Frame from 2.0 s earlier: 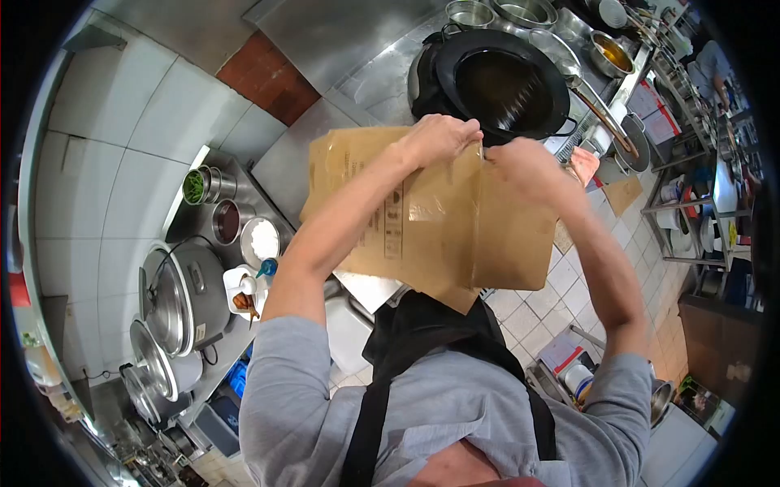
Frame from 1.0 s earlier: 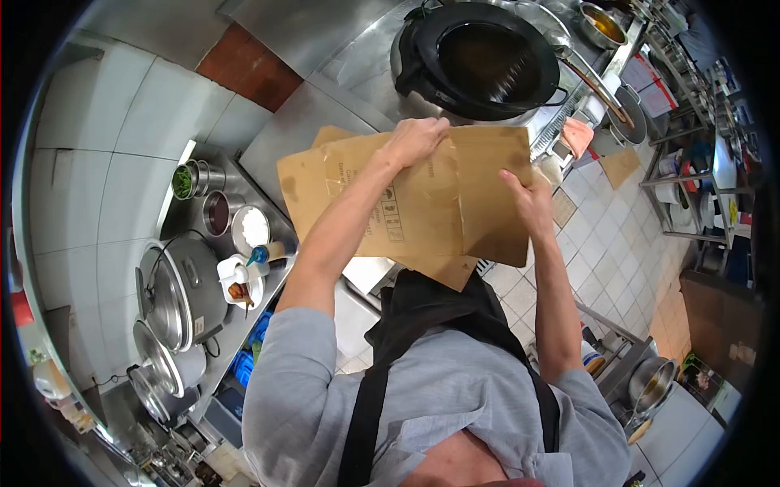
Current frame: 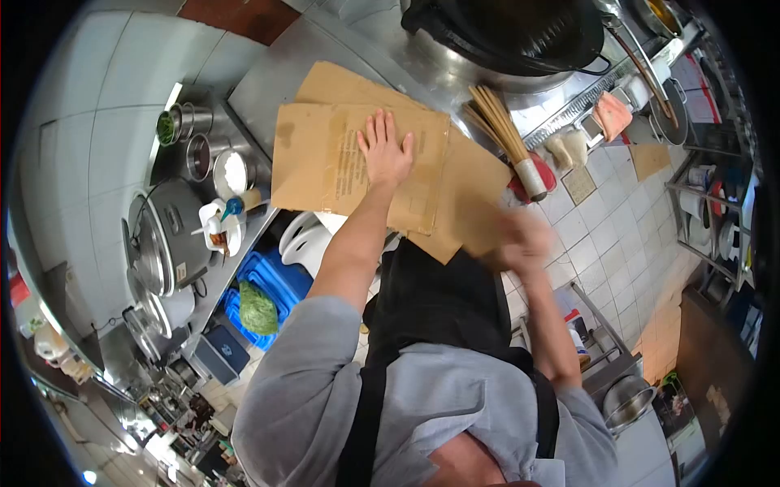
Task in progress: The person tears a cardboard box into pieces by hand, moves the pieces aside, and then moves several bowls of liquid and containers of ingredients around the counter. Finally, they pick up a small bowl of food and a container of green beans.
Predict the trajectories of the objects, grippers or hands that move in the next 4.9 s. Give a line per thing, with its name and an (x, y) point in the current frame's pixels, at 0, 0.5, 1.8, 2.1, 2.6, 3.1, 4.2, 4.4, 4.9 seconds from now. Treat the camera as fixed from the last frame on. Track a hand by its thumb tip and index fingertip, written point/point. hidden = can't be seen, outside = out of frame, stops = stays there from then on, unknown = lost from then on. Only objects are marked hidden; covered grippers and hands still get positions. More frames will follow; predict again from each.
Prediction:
cardboard sheet with printed symbols: (360, 164) (357, 167) (287, 72) stops
large cardboard sheet with stained logo: (457, 183) (457, 183) (391, 162) (406, 165) (385, 163) (398, 183) (426, 204) (422, 190) (394, 161)
narrow rectangular cardboard flap: (485, 229) (471, 236) (521, 255) (550, 241) (511, 158) (517, 167) (550, 115) (548, 203) (509, 192)
left hand: (409, 136)/(387, 114) (319, 211)/(306, 218) (284, 113)/(282, 115) (301, 113)/(294, 116) (442, 79)/(442, 72) (474, 100)/(473, 99) (493, 108)/(475, 115) (516, 122)/(493, 118) (508, 113)/(483, 106)
right hand: (504, 233)/(505, 224) (485, 207)/(478, 204) (541, 226)/(544, 233) (574, 209)/(574, 205) (536, 141)/(538, 138) (538, 126)/(537, 120) (564, 141)/(566, 129) (565, 163)/(562, 148) (540, 183)/(547, 180)

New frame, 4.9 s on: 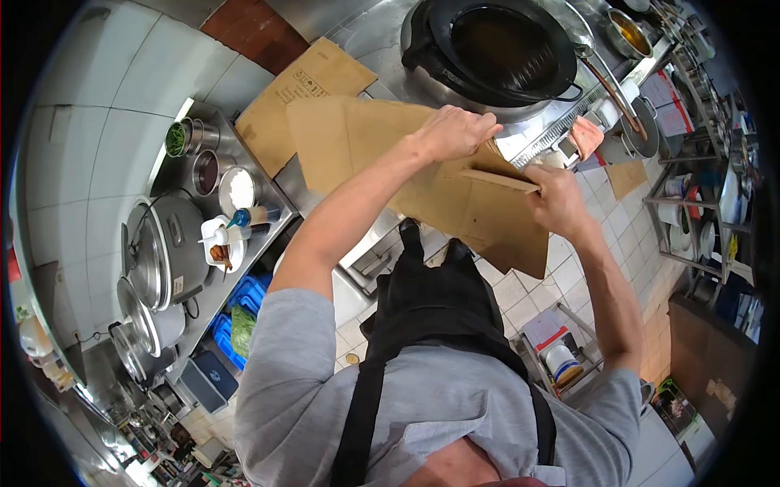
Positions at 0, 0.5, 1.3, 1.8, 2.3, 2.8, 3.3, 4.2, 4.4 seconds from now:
large cardboard sheet with stained logo: (408, 170) (377, 174) (381, 174) (374, 176) (357, 199) (349, 226) (359, 196) (351, 196) (349, 188)
narrow rectangular cardboard flap: (502, 195) (469, 205) (486, 212) (430, 264) (517, 351) (525, 307) (507, 258) (473, 234) (446, 228)
plain cardboard panel with ragged edge: hidden hidden (457, 241) (411, 234) (543, 317) (555, 275) (520, 222) (435, 251) (419, 250)
left hand: (498, 133)/(478, 128) (413, 139)/(402, 122) (416, 146)/(405, 127) (418, 154)/(404, 132) (417, 168)/(388, 140) (378, 223)/(375, 191) (334, 243)/(326, 234) (375, 250)/(362, 222) (375, 252)/(361, 223)
right hand: (527, 185)/(532, 182) (483, 172)/(484, 167) (489, 223)/(490, 213) (451, 251)/(454, 243) (544, 362)/(551, 355) (541, 313)/(544, 308) (528, 260)/(529, 252) (483, 215)/(480, 203) (444, 208)/(441, 201)

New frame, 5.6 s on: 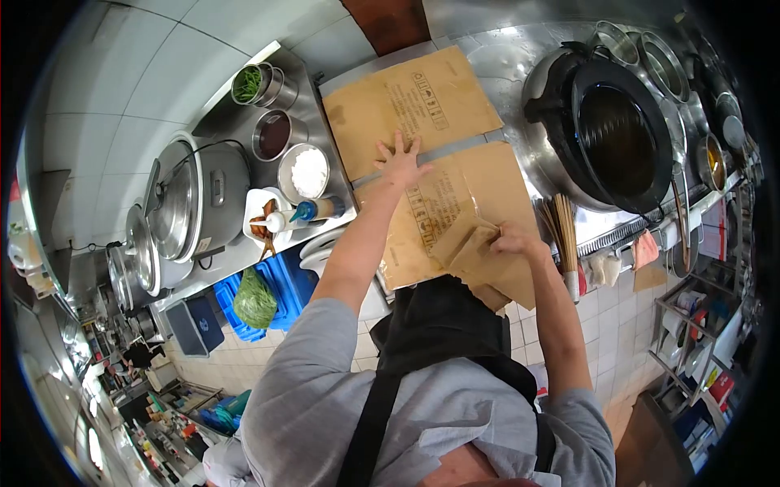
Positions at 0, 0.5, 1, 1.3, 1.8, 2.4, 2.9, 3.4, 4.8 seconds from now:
narrow rectangular cardboard flap: (500, 262) (497, 262) (503, 234) (486, 221) (445, 169) (418, 121) (419, 130) stops
plain cardboard panel with ragged edge: (461, 250) (459, 249) (452, 232) (450, 177) (407, 121) (363, 55) (359, 61) (356, 65) (363, 62)
left hand: (432, 167)/(417, 138) (434, 170)/(419, 147) (425, 158)/(399, 145) (432, 205)/(423, 187) (379, 134)/(367, 116) (343, 41)/(347, 34) (362, 62)/(359, 52) (372, 76)/(368, 65) (363, 54)/(348, 42)
right hand: (495, 250)/(493, 241) (494, 252)/(500, 246) (518, 219)/(511, 204) (511, 198)/(509, 186) (472, 152)/(473, 140) (443, 110)/(448, 105) (442, 117)/(445, 112) (443, 117)/(445, 112) (447, 121)/(449, 116)

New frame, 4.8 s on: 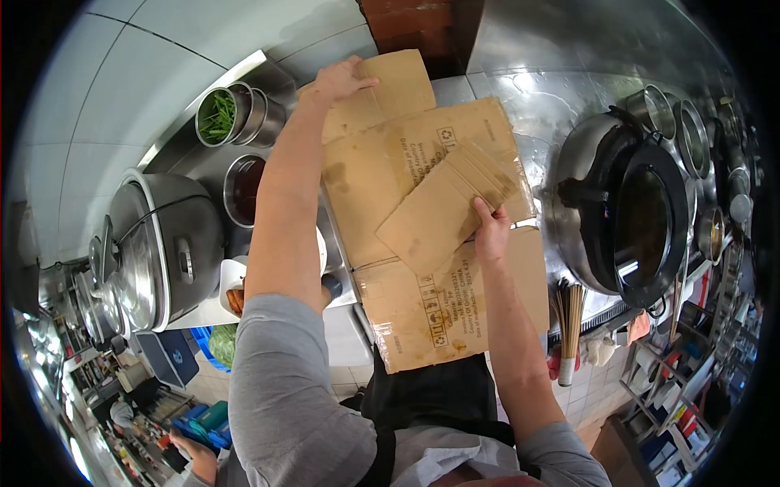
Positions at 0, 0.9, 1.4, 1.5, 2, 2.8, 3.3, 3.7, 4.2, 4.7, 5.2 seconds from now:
narrow rectangular cardboard flap: (444, 207) (441, 202) (443, 200) (442, 200) (442, 198) (442, 197) (442, 199) (445, 198) (445, 199) (448, 200) (453, 221)
plain cardboard panel with ragged edge: (375, 93) (377, 93) (383, 93) (384, 94) (382, 93) (375, 101) (372, 106) (374, 108) (376, 107) (378, 107) (379, 113)
left hand: (378, 83)/(358, 60) (389, 71)/(362, 60) (394, 71)/(370, 67) (399, 69)/(379, 65) (395, 68)/(374, 58) (384, 83)/(359, 85) (395, 111)/(366, 89) (393, 111)/(357, 88) (387, 114)/(356, 90) (385, 117)/(357, 93) (388, 120)/(360, 95)
right hand: (479, 200)/(481, 192) (475, 197)/(477, 191) (477, 196)/(481, 190) (478, 196)/(481, 191) (480, 194)/(483, 187) (479, 194)/(481, 187) (479, 194)/(481, 187) (480, 194)/(483, 187) (480, 193)/(482, 189) (482, 194)/(483, 189) (496, 223)/(498, 212)

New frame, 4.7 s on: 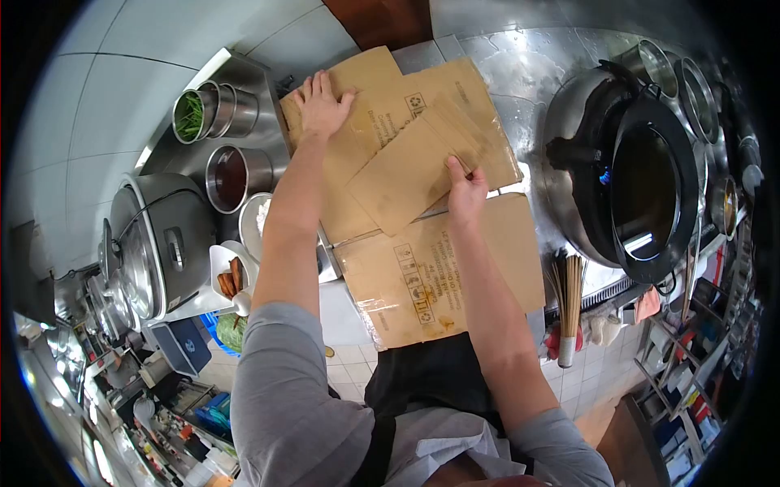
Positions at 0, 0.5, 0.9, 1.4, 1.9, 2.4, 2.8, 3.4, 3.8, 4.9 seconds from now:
narrow rectangular cardboard flap: (417, 168) (423, 189) (428, 297) (427, 289) (426, 290) (435, 301) (457, 343) (461, 370) (432, 402) (439, 335)
left hand: (351, 92)/(322, 72) (354, 94)/(324, 74) (352, 93)/(324, 74) (347, 88)/(324, 74) (341, 87)/(323, 75) (442, 267)/(437, 249) (448, 320)/(447, 283) (473, 358)/(468, 348) (441, 388)/(436, 377) (464, 268)/(457, 272)
right hand: (452, 159)/(455, 154) (469, 188)/(473, 177) (462, 289)/(462, 278) (464, 282)/(464, 272) (464, 284)/(466, 277) (482, 295)/(482, 276) (521, 328)/(537, 311) (484, 362)/(487, 343) (455, 403)/(467, 382) (474, 303)/(490, 287)

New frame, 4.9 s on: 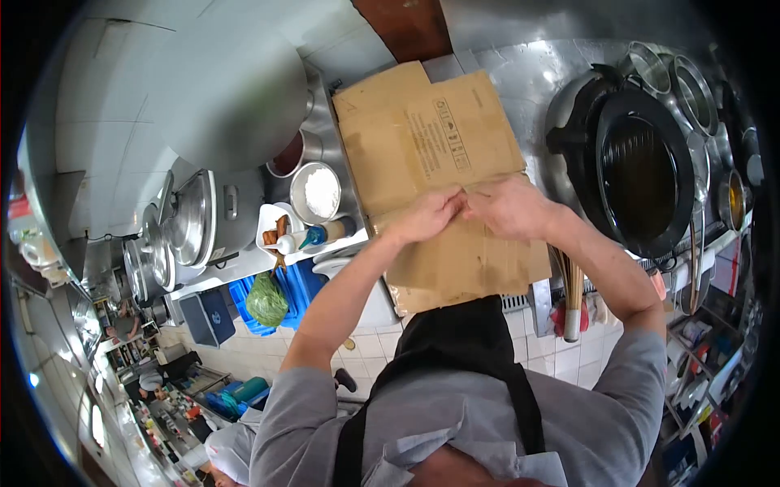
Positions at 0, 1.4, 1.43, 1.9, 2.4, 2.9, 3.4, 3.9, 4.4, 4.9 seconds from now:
narrow rectangular cardboard flap: (445, 256) (417, 201) (417, 201) (420, 201) (420, 202) (421, 201) (421, 201) (410, 205) stops
left hand: (464, 200)/(460, 207) (423, 151)/(407, 117) (423, 151)/(407, 117) (424, 150)/(407, 116) (423, 150)/(407, 117) (422, 150)/(406, 118) (423, 148)/(406, 114) (399, 232)/(383, 217) (409, 276)/(376, 259) (421, 248)/(402, 202)
right hand: (470, 221)/(482, 212) (463, 54)/(475, 48) (462, 54)/(475, 48) (449, 67)/(457, 55) (468, 58)/(471, 54) (478, 70)/(471, 66) (469, 69)/(467, 62) (468, 215)/(469, 207) (508, 223)/(531, 214) (515, 248)/(535, 234)

